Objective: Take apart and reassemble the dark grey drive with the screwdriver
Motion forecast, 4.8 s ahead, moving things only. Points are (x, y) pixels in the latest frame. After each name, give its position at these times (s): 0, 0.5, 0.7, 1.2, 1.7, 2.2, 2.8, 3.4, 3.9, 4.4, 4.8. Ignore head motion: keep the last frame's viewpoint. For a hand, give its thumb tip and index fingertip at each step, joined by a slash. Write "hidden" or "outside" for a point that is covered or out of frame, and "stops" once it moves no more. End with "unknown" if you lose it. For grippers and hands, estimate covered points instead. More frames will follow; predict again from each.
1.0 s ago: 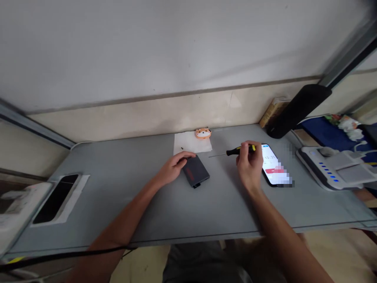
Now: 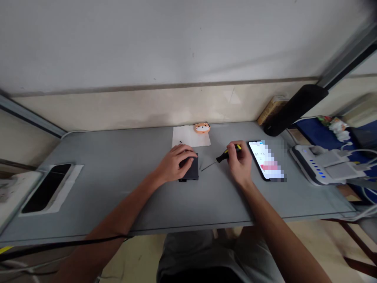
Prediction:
black and yellow screwdriver: (224, 156) (220, 159) (223, 156) (223, 149) (227, 149) (228, 149) stops
left hand: (191, 158)/(196, 159) (192, 160)/(198, 163) (193, 160)/(198, 161) (192, 161)/(199, 156) (196, 159)/(200, 154) (199, 156)/(200, 159) stops
right hand: (229, 142)/(228, 149) (223, 144)/(222, 151) (228, 142)/(227, 149) (228, 140)/(228, 145) (235, 137)/(232, 144) (236, 136)/(234, 144) (235, 139)/(232, 144) (234, 139)/(231, 145) (242, 135)/(238, 144) stops

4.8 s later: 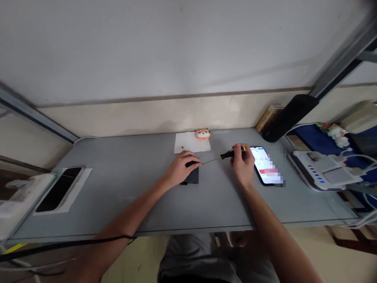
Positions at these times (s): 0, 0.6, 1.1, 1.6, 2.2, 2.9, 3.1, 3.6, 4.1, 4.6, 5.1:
black and yellow screwdriver: (229, 154) (231, 154) (240, 154) (234, 166) (229, 170) (212, 166) (202, 154) (216, 152) (223, 153) (220, 161) (212, 169)
dark grey drive cover with red logo: (192, 173) (188, 170) (194, 177) (206, 175) (204, 170) (203, 169) (193, 166) (206, 163) (212, 155) stops
dark grey drive base tray: hidden hidden hidden hidden hidden (189, 172) (190, 172) (191, 169) (194, 168) stops
small black screw: (201, 164) (193, 153) (187, 146) stops
left hand: (201, 163)/(201, 164) (188, 145)/(187, 146) (198, 176)/(198, 164) (198, 186)/(199, 166) (200, 181)/(199, 161) (197, 185)/(200, 160) (197, 184)/(200, 161) (190, 177)/(195, 159) (193, 172)/(199, 160) (193, 170)/(200, 166) (197, 177)/(200, 172)
right hand: (235, 141)/(233, 149) (236, 142)/(234, 149) (250, 139)/(248, 149) (237, 151)/(237, 159) (236, 164)/(234, 169) (220, 160)/(218, 164) (198, 150)/(198, 155) (220, 138)/(220, 148) (230, 141)/(226, 149) (227, 151)/(223, 158) (215, 166)/(216, 170)

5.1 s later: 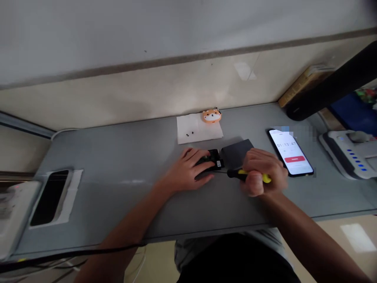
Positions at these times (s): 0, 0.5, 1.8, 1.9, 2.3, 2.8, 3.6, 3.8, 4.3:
black and yellow screwdriver: (239, 174) (239, 158) (241, 153) (237, 150) (228, 137) (234, 134) (231, 135) (231, 134) (234, 131)
left hand: (211, 173)/(213, 167) (203, 159)/(202, 160) (212, 170)/(211, 170) stops
right hand: (248, 173)/(244, 173) (245, 151)/(240, 156) (244, 144)/(240, 151) (238, 141)/(237, 145) (228, 135)/(221, 131) (240, 121)/(234, 128) (236, 124)/(226, 132) (242, 120)/(221, 132) (255, 108)/(233, 131)

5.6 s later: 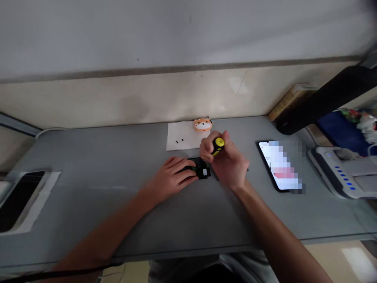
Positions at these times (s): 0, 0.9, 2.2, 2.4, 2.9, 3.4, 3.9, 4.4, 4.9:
black and yellow screwdriver: (216, 147) (218, 147) (218, 149) (219, 149) (227, 148) (249, 145) (282, 133) (297, 136) (264, 152)
green circuit board: (200, 167) (201, 167) (200, 166) (200, 166) (199, 166) (199, 166) (195, 165) (197, 165) (204, 175)
small black screw: hidden hidden hidden hidden hidden (198, 165) (199, 149) (199, 137) (199, 137)
left hand: (197, 176)/(196, 176) (196, 173)/(195, 174) (196, 173)/(195, 174) (196, 172)/(195, 173) (192, 164)/(191, 166) (196, 166)/(195, 166) (202, 137)/(202, 138) (201, 173)/(204, 155) (212, 192)/(212, 160)
right hand: (232, 122)/(213, 152) (234, 120)/(216, 152) (229, 125)/(215, 155) (230, 124)/(217, 154) (234, 123)/(227, 155) (267, 117)/(250, 152) (309, 113)/(284, 135) (346, 118)/(288, 142) (248, 155)/(241, 159)

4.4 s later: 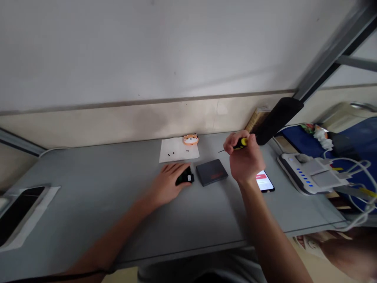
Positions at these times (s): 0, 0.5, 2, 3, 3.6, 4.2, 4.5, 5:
black and yellow screwdriver: (239, 144) (224, 156) (211, 160) (210, 163) (210, 163) (200, 141) (197, 148) (201, 152)
dark grey drive cover with red logo: (211, 172) (211, 172) (200, 168) (197, 168) (197, 170) (202, 168) stops
dark grey drive base tray: (183, 176) (182, 180) (176, 171) stops
green circuit board: (186, 175) (189, 180) (192, 191) stops
left hand: (189, 182)/(191, 165) (194, 192)/(193, 166) (165, 169)/(165, 176) (176, 175)/(181, 169) (168, 168)/(170, 173) (159, 154)/(165, 151) (181, 151)/(183, 146) (186, 151)/(189, 145)
right hand: (255, 132)/(237, 148) (213, 158)/(212, 163) (204, 157)/(202, 159) (202, 157)/(201, 159) (202, 157)/(201, 159) (192, 147)/(189, 147) (190, 151)/(186, 149) (198, 153)/(193, 153)

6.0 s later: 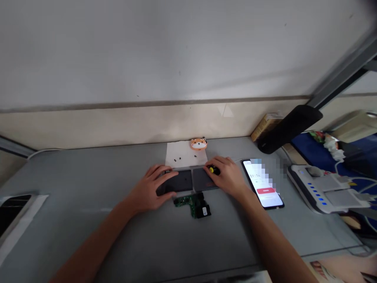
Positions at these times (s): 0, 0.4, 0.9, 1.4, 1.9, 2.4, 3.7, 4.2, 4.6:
left hand: (173, 190)/(178, 175) (193, 213)/(199, 207) (188, 208)/(196, 205) (162, 172)/(165, 174) (163, 173)/(169, 173) (165, 173)/(171, 173) stops

